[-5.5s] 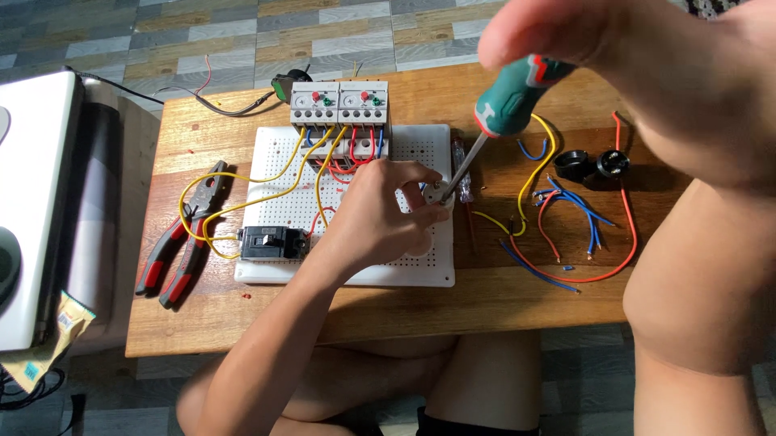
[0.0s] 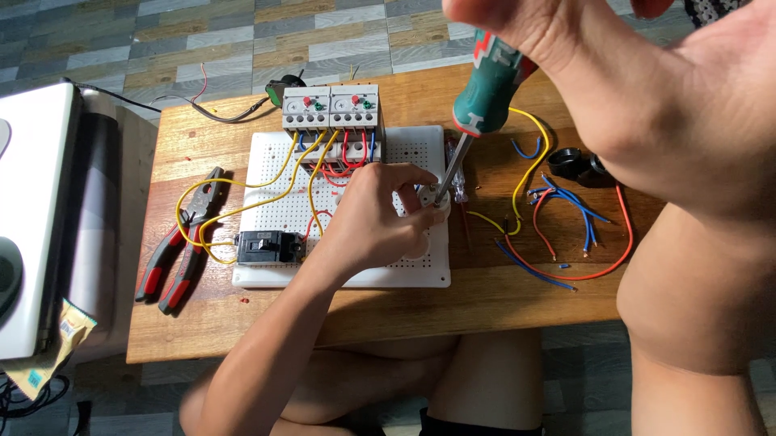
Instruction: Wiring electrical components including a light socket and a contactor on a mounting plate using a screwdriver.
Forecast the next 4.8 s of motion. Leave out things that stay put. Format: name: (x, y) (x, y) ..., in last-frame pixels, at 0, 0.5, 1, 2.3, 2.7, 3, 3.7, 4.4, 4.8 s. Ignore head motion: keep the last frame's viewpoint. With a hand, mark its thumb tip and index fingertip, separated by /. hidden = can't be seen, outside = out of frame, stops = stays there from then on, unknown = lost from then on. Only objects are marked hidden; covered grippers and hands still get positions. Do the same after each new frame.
green and red screwdriver: hidden hidden outside (534, 110) (503, 115) (513, 110) stops
long yellow wire: (535, 162) (535, 162) (535, 162) (535, 162) (535, 162) (534, 155) (501, 158) (409, 164) (416, 88)
left hand: (438, 214)/(439, 209) (440, 213)/(439, 213) (420, 183)/(422, 176) (442, 201)/(446, 195) (434, 200)/(445, 190) (404, 181)/(412, 164) (419, 179)/(422, 161) (412, 171)/(406, 197) (370, 145)/(372, 166)

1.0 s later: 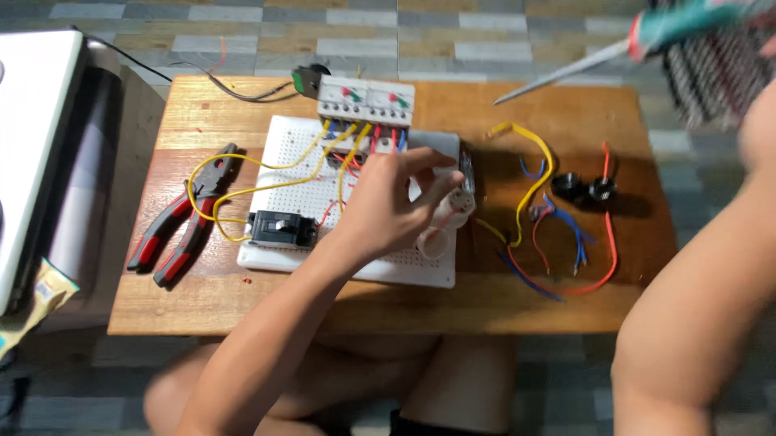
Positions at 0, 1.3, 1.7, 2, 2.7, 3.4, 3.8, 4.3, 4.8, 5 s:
green and red screwdriver: (638, 41) (561, 133) (540, 133) (551, 130) stops
long yellow wire: (546, 171) (546, 171) (546, 171) (554, 175) (549, 169) (494, 158) (505, 90) (500, 84) (500, 84) (481, 130)
left hand: (461, 183)/(458, 178) (473, 204)/(477, 198) (472, 201)/(484, 193) (460, 177)/(470, 162) (464, 179)/(471, 162) (462, 169)/(449, 194) (430, 139)/(423, 159) (432, 138)/(422, 165) (437, 146)/(428, 165) (453, 162)/(449, 168)
right hand: (769, 16)/(747, 29) (620, 130)/(609, 119) (549, 145)/(558, 140) (542, 149)/(547, 153) (549, 128)/(556, 134) (510, 154)/(501, 150) (583, 128)/(556, 119) (598, 143)/(598, 132) (621, 139)/(612, 136) (609, 159)/(605, 151)

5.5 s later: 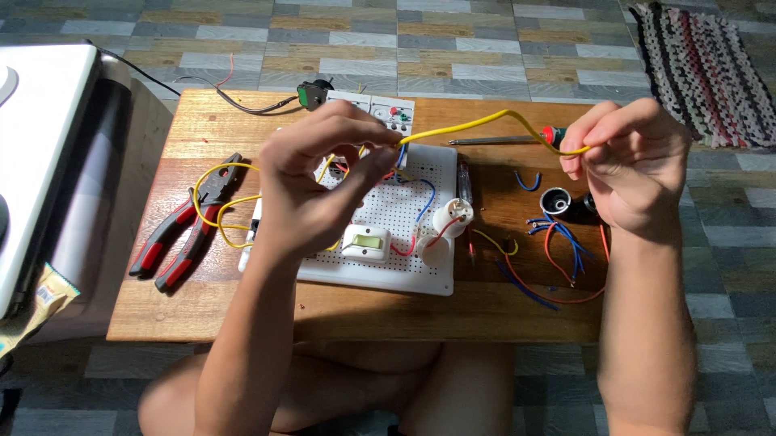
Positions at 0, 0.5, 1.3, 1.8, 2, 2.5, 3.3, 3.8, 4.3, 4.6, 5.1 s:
long yellow wire: (497, 115) (475, 207) (441, 244) (423, 271) (393, 270) (422, 264) (447, 227) (462, 239) (444, 325) (446, 324) (438, 316)
left hand: (402, 153)/(403, 148) (402, 167)/(412, 145) (397, 151)/(390, 162) (399, 165)/(391, 176) (401, 168)/(391, 175) (389, 183)/(383, 194) (388, 171)/(387, 178) (402, 162)/(393, 173) (439, 221)/(425, 236) (435, 219)/(426, 234) (433, 220)/(420, 231)
right hand: (586, 154)/(597, 145) (553, 145)/(564, 138) (562, 225)/(577, 206) (539, 227)/(556, 189) (494, 213)/(486, 187) (469, 235)/(447, 197) (495, 170)/(491, 168) (577, 138)/(554, 135) (460, 202)/(456, 198) (455, 214)/(450, 208) (453, 209)/(456, 216)

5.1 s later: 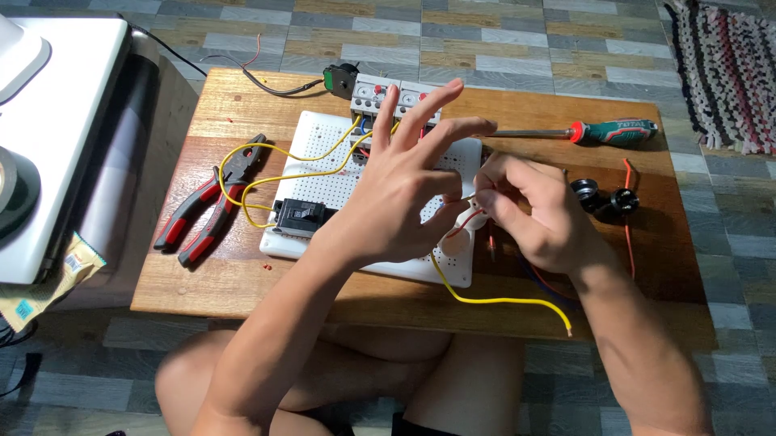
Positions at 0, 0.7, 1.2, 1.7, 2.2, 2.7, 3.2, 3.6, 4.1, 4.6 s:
long yellow wire: (462, 299) (442, 299) (448, 301) (445, 298) (437, 296) (437, 291) (476, 272) (457, 215) (266, 194) (341, 277)
left hand: (463, 203)/(448, 214) (468, 199)/(454, 213) (462, 201)/(451, 214) (469, 200)/(447, 217) (455, 195)/(437, 215) (456, 195)/(443, 208) (452, 181)/(435, 197) (375, 136)/(369, 138) (101, 175)/(128, 202) outside/(372, 403)
right hand: (482, 193)/(484, 201) (490, 191)/(479, 189) (493, 192)/(482, 187) (493, 192)/(480, 188) (475, 202)/(479, 198) (481, 188)/(476, 190) (488, 171)/(495, 161) (519, 163)/(519, 156) (516, 178)/(510, 174) (376, 239)/(361, 252)

